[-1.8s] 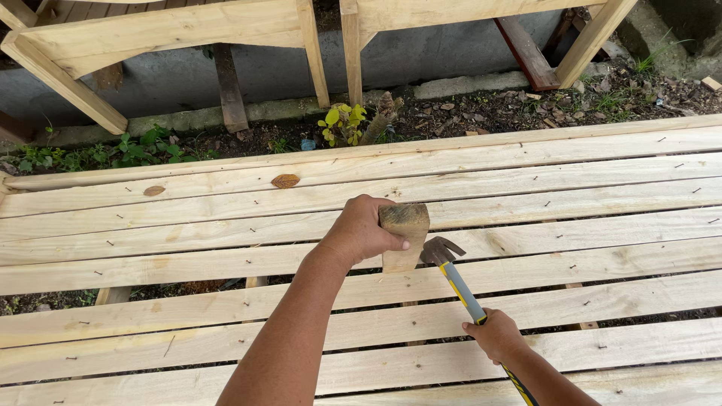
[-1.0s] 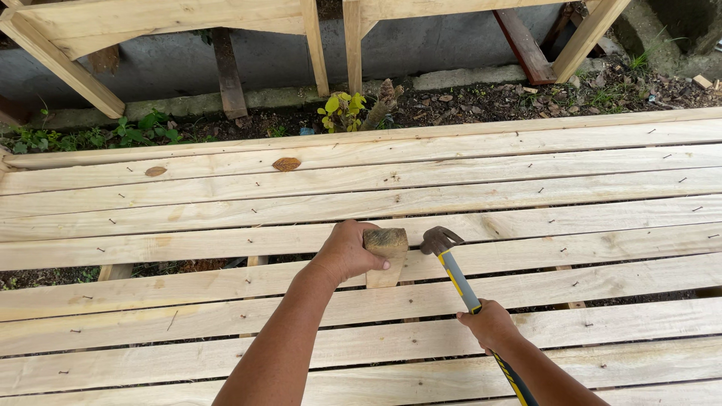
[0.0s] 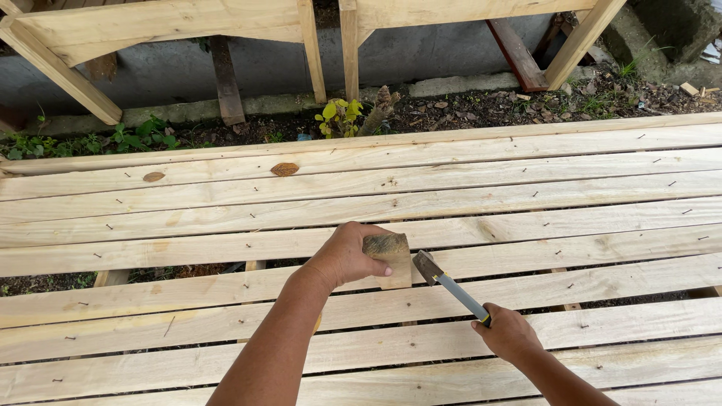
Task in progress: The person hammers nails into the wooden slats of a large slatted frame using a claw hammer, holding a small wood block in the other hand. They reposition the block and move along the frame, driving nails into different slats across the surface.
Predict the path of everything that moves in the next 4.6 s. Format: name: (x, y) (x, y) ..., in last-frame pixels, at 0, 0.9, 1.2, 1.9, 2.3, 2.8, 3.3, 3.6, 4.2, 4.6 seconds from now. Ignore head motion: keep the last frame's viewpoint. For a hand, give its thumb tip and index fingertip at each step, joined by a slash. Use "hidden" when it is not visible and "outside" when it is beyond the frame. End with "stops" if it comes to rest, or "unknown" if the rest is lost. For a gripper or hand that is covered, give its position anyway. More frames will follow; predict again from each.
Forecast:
claw hammer with yellow and gray handle: (468, 302) (488, 318) (468, 333) (456, 337) (465, 389) (493, 327) (469, 296) (466, 306) (460, 297) (464, 297)
small wood block: (390, 258) (378, 263) (395, 257) (393, 255) (391, 252) (389, 253) (436, 282) (439, 274) (409, 301) (404, 317)
long pale wooden slat: (413, 268) (413, 268) (413, 268) (413, 268) (413, 268) (413, 268) (413, 268) (413, 268) (382, 274) (393, 269)
left hand: (391, 275)/(391, 242) (382, 280)/(379, 248) (392, 275)/(393, 240) (393, 268)/(389, 233) (392, 262)/(386, 227) (387, 266)/(385, 229) (416, 300)/(414, 289) (416, 298)/(444, 273) (422, 347)/(439, 322) (420, 376)/(437, 357)
right hand: (472, 323)/(483, 322) (493, 327)/(496, 323) (487, 329)/(477, 322) (466, 326)/(461, 326) (463, 391)/(450, 383) (502, 333)/(497, 326) (450, 302)/(462, 310) (445, 308)/(456, 314) (444, 295)/(450, 299) (444, 298)/(457, 303)

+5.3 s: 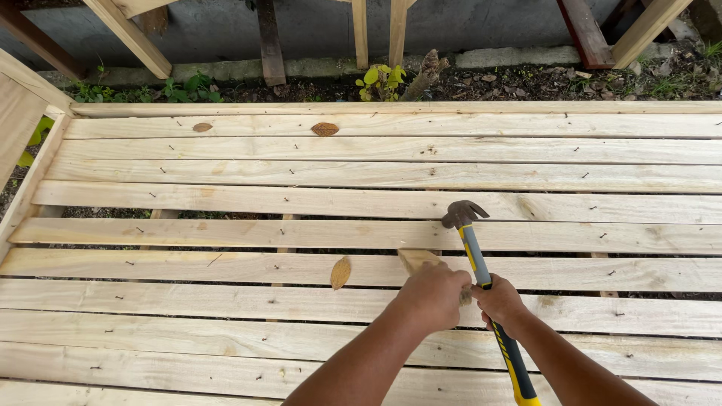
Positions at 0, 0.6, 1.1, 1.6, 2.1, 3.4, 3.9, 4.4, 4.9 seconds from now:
claw hammer with yellow and gray handle: (485, 284) (486, 282) (482, 288) (483, 287) (483, 288) (483, 289) (487, 296) (486, 296) (490, 302)
small wood block: (429, 268) (425, 292) (426, 248) (417, 292) (389, 279) (436, 205) (439, 216) (432, 221) (439, 221)
left hand: (452, 305)/(466, 291) (434, 346)/(457, 319) (411, 272)/(420, 246) (439, 358)/(437, 338) (348, 324)/(393, 297) (418, 213)/(429, 208) (421, 223)/(429, 218) (414, 231)/(430, 229) (417, 230)/(433, 225)
right hand: (466, 288)/(475, 292) (466, 284)/(477, 290) (463, 291)/(474, 297) (465, 290)/(476, 293) (462, 284)/(471, 293) (464, 287)/(476, 298) (470, 300)/(484, 308) (473, 296)/(485, 299) (477, 311)/(488, 310)

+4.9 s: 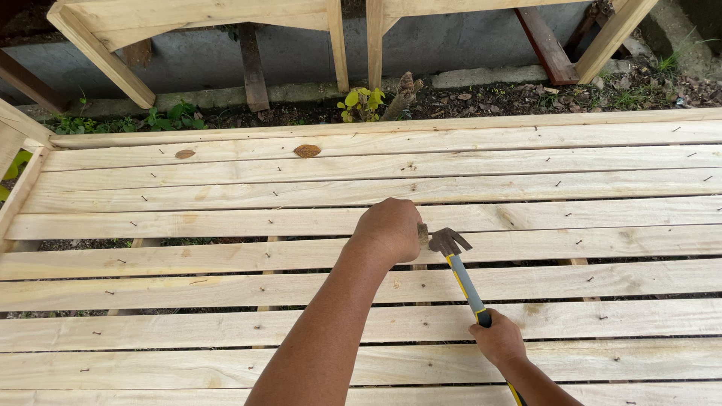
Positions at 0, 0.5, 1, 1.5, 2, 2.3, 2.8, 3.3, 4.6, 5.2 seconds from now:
claw hammer with yellow and gray handle: (481, 314) (475, 309) (479, 304) (472, 307) (480, 304) (482, 304) (481, 307) (478, 313) (481, 323) (477, 299)
small wood block: (422, 235) (411, 229) (414, 228) (407, 228) (409, 235) (406, 244) (412, 279) (413, 284) (448, 296) (436, 334)
long pale wooden slat: (422, 285) (422, 285) (422, 285) (422, 285) (422, 285) (422, 285) (422, 285) (422, 285) (422, 285) (401, 310)
left hand: (401, 244)/(417, 239) (395, 238)/(410, 234) (396, 241)/(412, 232) (388, 235)/(406, 225) (389, 243)/(411, 232) (385, 257)/(403, 231) (395, 287)/(408, 273) (396, 290)/(416, 274) (432, 311)/(437, 298) (415, 345)/(434, 328)
right hand: (468, 323)/(479, 321) (460, 311)/(474, 314) (464, 315)/(478, 320) (458, 315)/(473, 320) (469, 318)/(479, 317) (469, 318)/(481, 321) (467, 318)/(480, 324) (463, 324)/(474, 331) (460, 327)/(473, 340) (456, 308)/(476, 320)

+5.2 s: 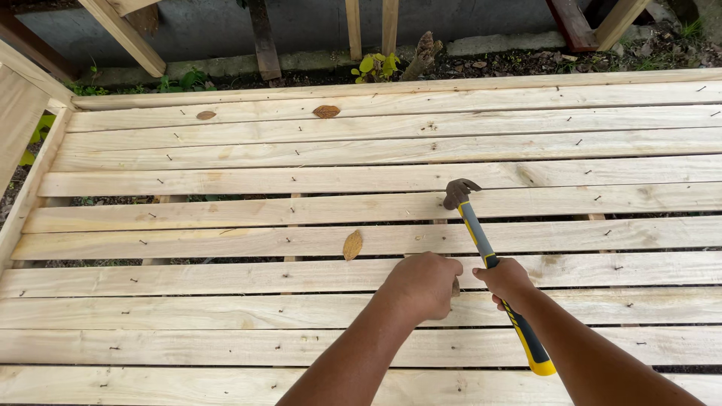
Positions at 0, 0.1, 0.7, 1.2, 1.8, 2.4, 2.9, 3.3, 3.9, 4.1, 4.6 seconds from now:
claw hammer with yellow and gray handle: (491, 261) (491, 262) (487, 263) (488, 269) (487, 278) (482, 285) (483, 286) (484, 281) (484, 288) (485, 291) (493, 302)
small wood block: (455, 286) (431, 281) (431, 297) (434, 279) (460, 271) (424, 299) (445, 267) (420, 227) (416, 297) (419, 292) (420, 258)
left hand: (435, 297)/(452, 282) (449, 325)/(451, 313) (460, 358)/(456, 331) (466, 325)/(466, 311) (446, 285)/(459, 268) (439, 347)/(430, 305) (427, 280)/(429, 273) (417, 234)/(417, 203) (431, 346)/(432, 323) (429, 341)/(435, 312) (405, 271)/(411, 263)
right hand: (470, 270)/(490, 281) (471, 270)/(490, 283) (468, 273)/(487, 285) (470, 281)/(484, 289) (468, 289)/(482, 298) (464, 295)/(478, 304) (464, 297)/(476, 304) (467, 292)/(479, 297) (467, 297)/(480, 306) (467, 302)/(479, 305) (471, 301)/(483, 314)

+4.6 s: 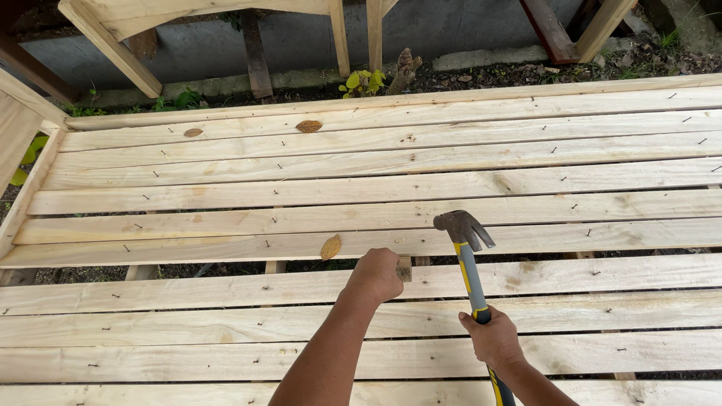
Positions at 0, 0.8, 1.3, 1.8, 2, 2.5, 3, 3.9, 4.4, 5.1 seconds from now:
claw hammer with yellow and gray handle: (481, 312) (474, 311) (469, 298) (467, 298) (470, 295) (475, 277) (474, 291) (468, 284) (469, 290) (484, 310)
small wood block: (403, 268) (429, 265) (394, 223) (360, 196) (359, 194) (351, 195) stops
left hand: (390, 282)/(396, 274) (418, 272)/(416, 273) (383, 232)/(384, 210) (369, 240)/(369, 203) (367, 248)/(360, 208) (402, 262)/(399, 233) (397, 269)/(397, 240) (392, 271)/(397, 241) (423, 290)/(393, 261) (420, 289)/(392, 249)
right hand: (459, 312)/(472, 325) (464, 319)/(472, 324) (451, 306)/(461, 318) (449, 304)/(459, 317) (451, 298)/(461, 310) (456, 284)/(471, 299) (455, 295)/(471, 309) (449, 286)/(462, 298) (451, 292)/(463, 303) (467, 312)/(480, 327)

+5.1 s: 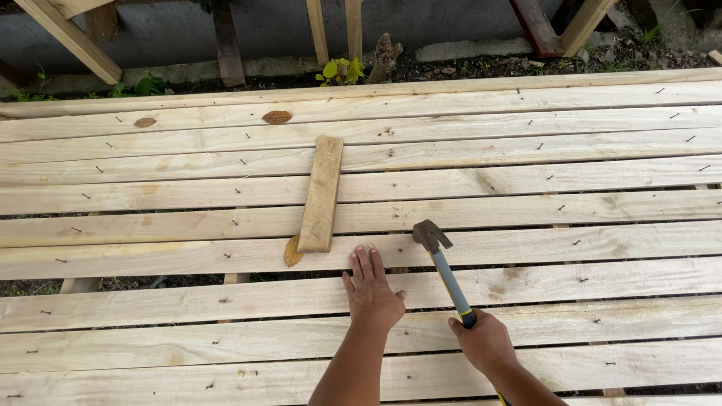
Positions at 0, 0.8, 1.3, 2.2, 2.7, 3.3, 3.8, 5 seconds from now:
claw hammer with yellow and gray handle: (466, 315) (462, 300) (472, 307) (466, 317) stops
small wood block: (322, 194) (322, 194) (322, 194) (322, 194) (324, 193) (331, 210) (354, 237) (350, 236)
left hand: (400, 293)/(370, 251) (387, 285)/(363, 245) (400, 294)/(364, 243) (396, 301)/(368, 242) (354, 254)/(327, 213) (348, 270)/(311, 221) (345, 296)/(341, 241) (358, 286)/(341, 241)

